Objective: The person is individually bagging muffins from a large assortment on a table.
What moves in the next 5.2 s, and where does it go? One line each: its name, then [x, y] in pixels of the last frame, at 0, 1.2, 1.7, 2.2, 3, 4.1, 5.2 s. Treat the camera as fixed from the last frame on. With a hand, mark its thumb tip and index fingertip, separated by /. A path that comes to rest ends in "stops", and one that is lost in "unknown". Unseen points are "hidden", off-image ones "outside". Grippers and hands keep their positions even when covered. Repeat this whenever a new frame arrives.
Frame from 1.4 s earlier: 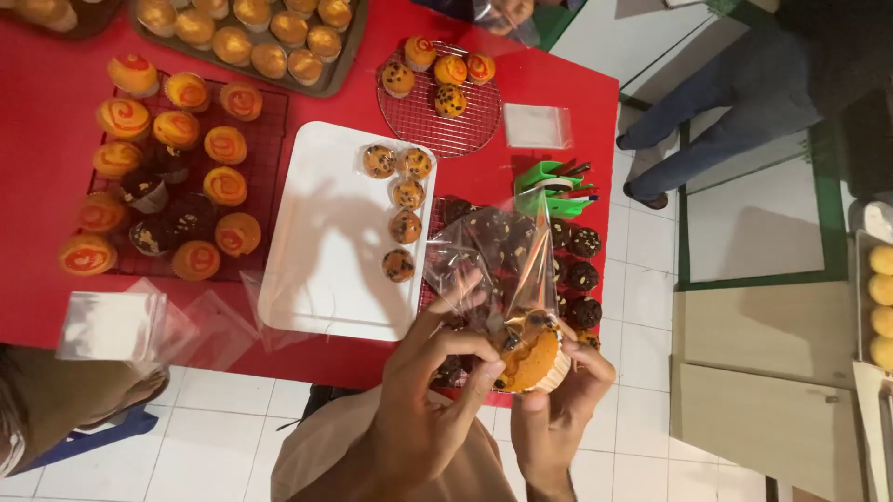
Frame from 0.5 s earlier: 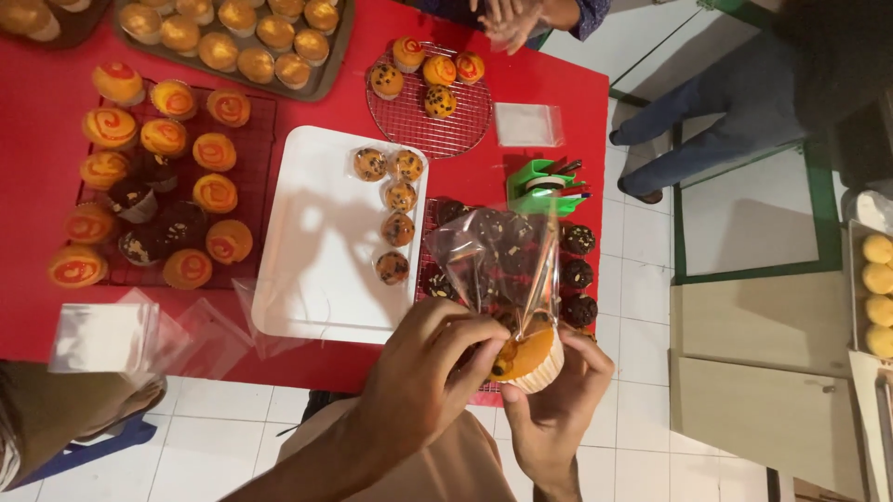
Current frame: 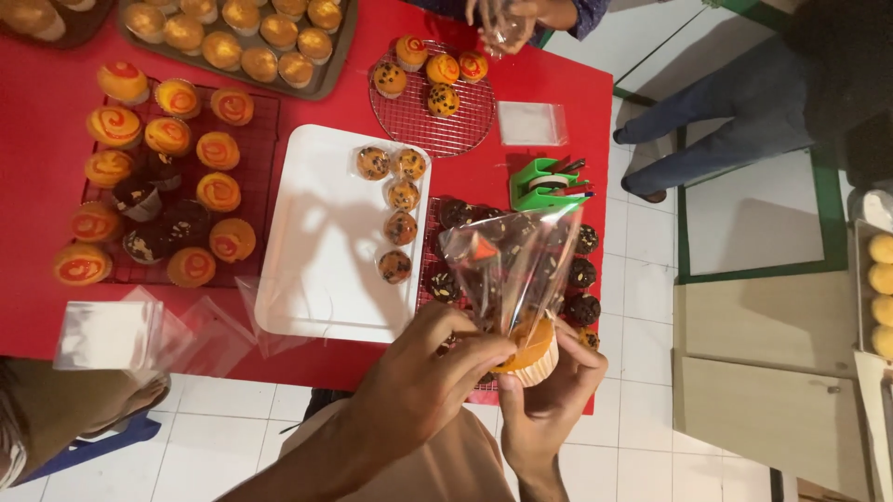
chocolate chip muffin: [527, 349] [524, 333] [512, 328] [522, 338] [548, 341] [508, 316] [505, 321]
clear plastic bag: [512, 276] [503, 268] [496, 274] [533, 297] [569, 298] [514, 283] [508, 282]
left hand: [494, 360]/[509, 343] [501, 337]/[501, 327] [490, 330]/[489, 338] [462, 336]/[476, 249] [507, 359]/[499, 327] [465, 340]/[464, 334] [460, 347]/[463, 346]
right hand: [508, 375]/[558, 336] [495, 348]/[556, 309] [486, 341]/[547, 306] [534, 380]/[551, 307] [541, 387]/[572, 327] [497, 354]/[535, 287] [492, 341]/[530, 298]

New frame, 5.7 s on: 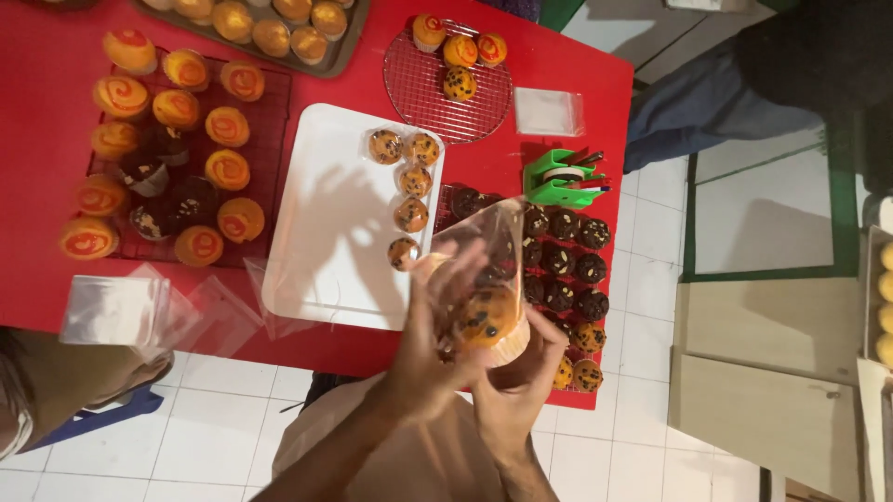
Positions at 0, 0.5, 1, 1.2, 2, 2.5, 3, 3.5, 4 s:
chocolate chip muffin: [490, 323] [479, 314] [530, 316] [543, 313] [552, 318] [550, 317] [566, 315] [566, 313] [519, 335]
clear plastic bag: [477, 282] [470, 275] [549, 294] [573, 290] [573, 293] [576, 293] [578, 283] [570, 278] [489, 315]
left hand: [490, 349]/[451, 250] [496, 322]/[464, 256] [460, 342]/[477, 294] [485, 351]/[490, 346] [514, 351]/[515, 340] [510, 358]/[517, 355] [551, 357]/[545, 343] [530, 357]/[525, 344] [558, 371]/[487, 227]
right hand: [467, 351]/[527, 312] [481, 362]/[524, 312] [526, 359]/[538, 300] [540, 358]/[548, 304] [554, 365]/[547, 318] [560, 361]/[547, 319] [545, 342]/[589, 337] [542, 334]/[598, 333] [509, 366]/[569, 337]

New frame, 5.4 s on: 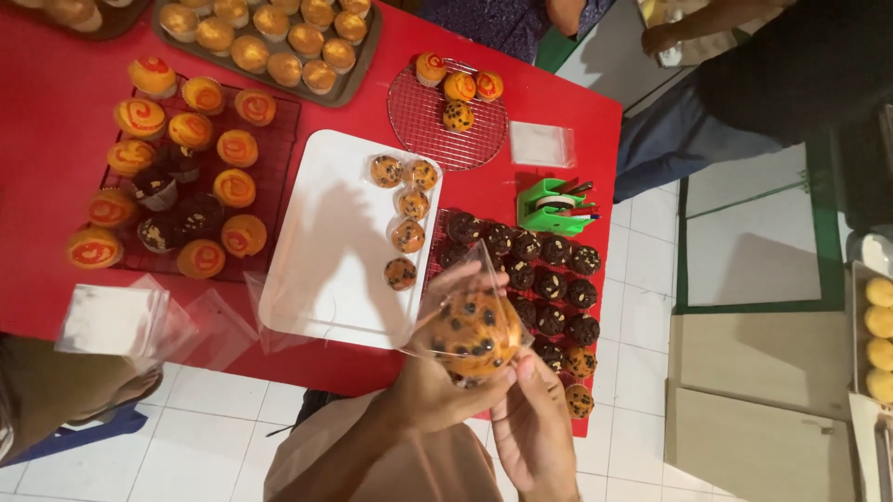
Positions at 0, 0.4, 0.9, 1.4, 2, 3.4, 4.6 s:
chocolate chip muffin: [474, 335] [460, 339] [459, 309] [445, 299] [455, 305] [475, 284] [507, 278]
clear plastic bag: [469, 321] [460, 323] [464, 305] [454, 296] [450, 325] [473, 290] [495, 288]
left hand: [513, 367]/[484, 278] [492, 412]/[476, 286] [501, 346]/[486, 300] [494, 325]/[463, 268] [481, 323]/[491, 313] [451, 350]/[457, 335] [449, 364]/[450, 357]
right hand: [521, 364]/[492, 343] [502, 368]/[490, 324] [491, 345]/[477, 316] [483, 345]/[466, 336] [515, 321]/[472, 289] [505, 294]/[459, 262] [542, 288]/[491, 255]

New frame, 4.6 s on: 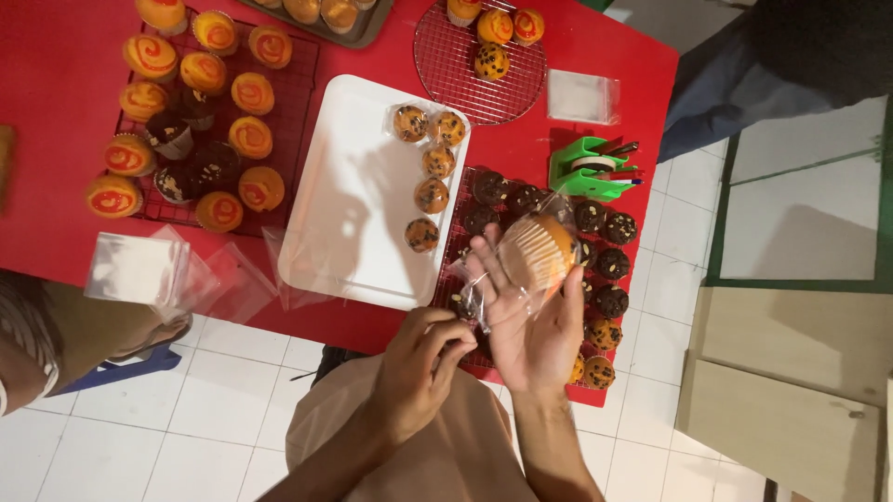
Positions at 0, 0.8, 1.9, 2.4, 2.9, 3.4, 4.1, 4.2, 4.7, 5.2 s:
chocolate chip muffin: [539, 252] [556, 273] [579, 255] [579, 251] [513, 275] [501, 287] [505, 286] [504, 290] [512, 289] [515, 294]
clear plastic bag: [523, 264] [537, 277] [563, 267] [572, 258] [506, 282] [494, 293] [495, 295] [495, 297] [500, 298] [505, 301]
thin adhesive backing strip: hidden hidden [476, 307] [247, 240] hidden hidden hidden hidden hidden hidden
clear plastic wrapper scrap: [299, 279] [299, 279] [299, 279] [299, 279] [299, 279] [317, 305] [370, 325] [370, 330] [353, 334] [353, 334]
left hand: [468, 341]/[470, 334] [484, 332]/[479, 326] [448, 328]/[457, 339] [237, 274]/[228, 276] [242, 290]/[272, 298] [330, 317]/[326, 337] [364, 327]/[335, 318] [377, 336]/[376, 354] [418, 361]/[411, 307] [445, 318]/[428, 316]
right hand: [578, 266]/[522, 225] [591, 301]/[546, 238] [624, 272]/[554, 230] [624, 265]/[582, 221] [548, 282]/[513, 244] [532, 298]/[490, 263] [541, 297]/[501, 260] [539, 299]/[502, 261] [552, 305]/[499, 264] [552, 313]/[506, 267]

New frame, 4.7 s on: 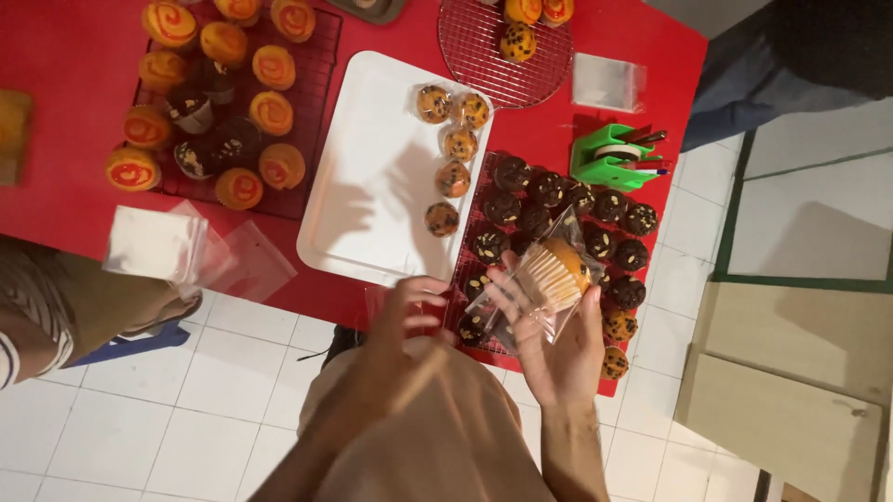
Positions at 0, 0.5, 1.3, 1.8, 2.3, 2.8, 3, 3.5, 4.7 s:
chocolate chip muffin: [553, 273] [556, 278] [559, 303] [547, 303] [541, 288] [544, 306] [547, 306] [553, 314] [558, 325]
clear plastic bag: [540, 282] [546, 285] [550, 308] [542, 310] [529, 304] [533, 315] [541, 313] [546, 320] [558, 326]
left hand: [450, 344]/[441, 289] [483, 300]/[466, 298] [535, 345]/[525, 280] [541, 358]/[505, 307] [530, 384]/[487, 307] [475, 341]/[482, 363] [498, 365]/[511, 347] [515, 348]/[493, 342] [527, 374]/[521, 381]
right hand: [596, 290]/[538, 248] [596, 298]/[545, 251] [600, 327]/[540, 281] [591, 336]/[526, 281] [570, 326]/[529, 288] [581, 337]/[518, 314] [579, 340]/[530, 288] [539, 369]/[536, 308] [528, 371]/[528, 318]

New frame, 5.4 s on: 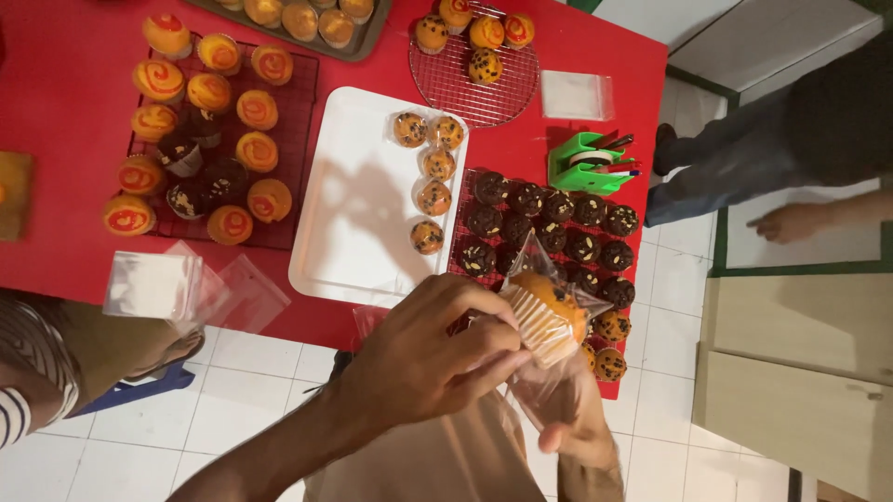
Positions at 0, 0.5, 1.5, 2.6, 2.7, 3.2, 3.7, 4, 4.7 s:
chocolate chip muffin: [544, 318] [555, 312] [536, 333] [522, 393] [522, 399] [500, 400] [431, 322] [428, 326] [410, 281]
clear plastic bag: [546, 326] [554, 316] [536, 333] [528, 385] [525, 393] [494, 403] [431, 322] [428, 326] [410, 282]
left hand: [526, 353]/[509, 345] [527, 348]/[538, 340] [530, 373]/[521, 369] [481, 410]/[449, 367] [477, 418]/[446, 379] [455, 369]/[443, 363] [438, 350]/[393, 286] [461, 358]/[426, 286] [423, 307]/[409, 256]
right hand: [540, 433]/[523, 314] [500, 405]/[518, 312] [518, 402]/[523, 328] [535, 448]/[536, 344] [532, 453]/[539, 339] [495, 443]/[511, 347] [421, 344]/[450, 302] [423, 353]/[447, 310] [405, 305]/[428, 272]

